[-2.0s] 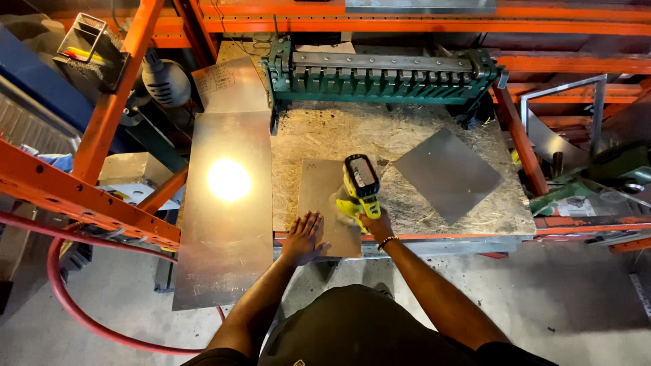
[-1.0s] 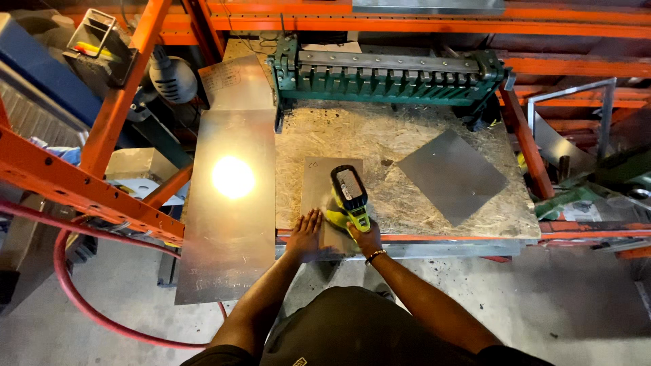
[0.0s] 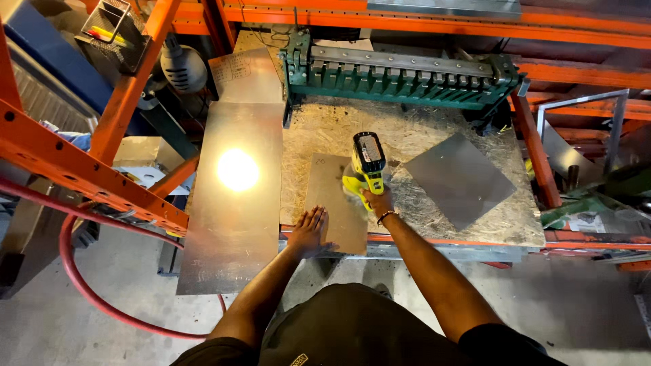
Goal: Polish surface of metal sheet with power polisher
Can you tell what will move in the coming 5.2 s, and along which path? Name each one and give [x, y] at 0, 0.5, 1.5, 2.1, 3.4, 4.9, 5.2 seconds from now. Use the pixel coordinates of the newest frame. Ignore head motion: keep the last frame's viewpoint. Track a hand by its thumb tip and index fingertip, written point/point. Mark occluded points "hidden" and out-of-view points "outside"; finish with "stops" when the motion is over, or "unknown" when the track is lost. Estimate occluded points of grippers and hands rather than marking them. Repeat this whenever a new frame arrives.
yellow-green cordless power polisher: [366, 168] [362, 193] [351, 178] [340, 163] [348, 156] [371, 171] [356, 173]
left hand: [337, 247]/[326, 212] [336, 246]/[326, 210] [336, 244]/[326, 209] [337, 245]/[327, 211] [336, 245]/[325, 210] [344, 257]/[345, 232] [343, 269]/[343, 232]
right hand: [360, 188]/[365, 194] [359, 216]/[365, 220] [350, 201]/[354, 202] [336, 185]/[341, 187] [340, 177]/[347, 178] [361, 195]/[366, 194] [351, 200]/[356, 203]

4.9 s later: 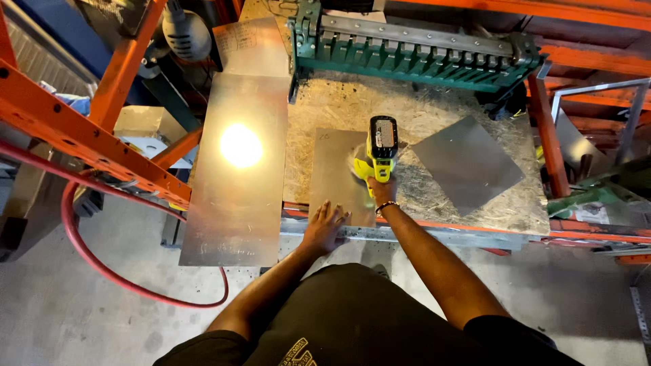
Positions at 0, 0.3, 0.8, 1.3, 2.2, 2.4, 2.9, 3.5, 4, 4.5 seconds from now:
yellow-green cordless power polisher: [378, 153] [363, 154] [332, 151] [361, 137] [349, 170] [345, 163] [316, 163] [295, 162] [330, 141] [383, 134]
left hand: [346, 238]/[348, 214] [344, 250]/[347, 213] [341, 250]/[344, 212] [336, 237]/[326, 207] [326, 215]/[322, 196] [339, 235]/[325, 202] [333, 244]/[326, 209] stops
right hand: [367, 177]/[371, 176] [356, 182]/[361, 184] [332, 176]/[338, 177] [353, 161]/[359, 162] [348, 193]/[356, 194] [342, 188]/[350, 190] [320, 189]/[325, 183] [302, 189]/[306, 180] [329, 163]/[335, 164] [373, 157]/[380, 159]

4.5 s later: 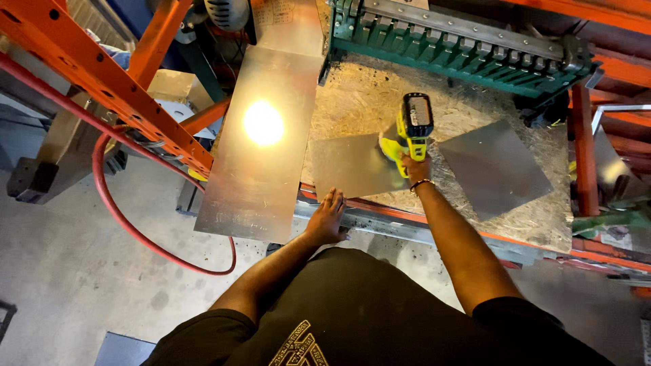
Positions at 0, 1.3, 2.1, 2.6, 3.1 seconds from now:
yellow-green cordless power polisher: [411, 130] [397, 162] [337, 141] [315, 158] [342, 143]
left hand: [345, 240]/[343, 199] [346, 193]/[354, 177] [347, 207]/[350, 192] [351, 206]/[352, 204] [352, 210]/[350, 193]
right hand: [397, 153]/[404, 155] [388, 185]/[396, 190] [335, 171]/[341, 163] [326, 188]/[327, 173] [341, 167]/[348, 160]

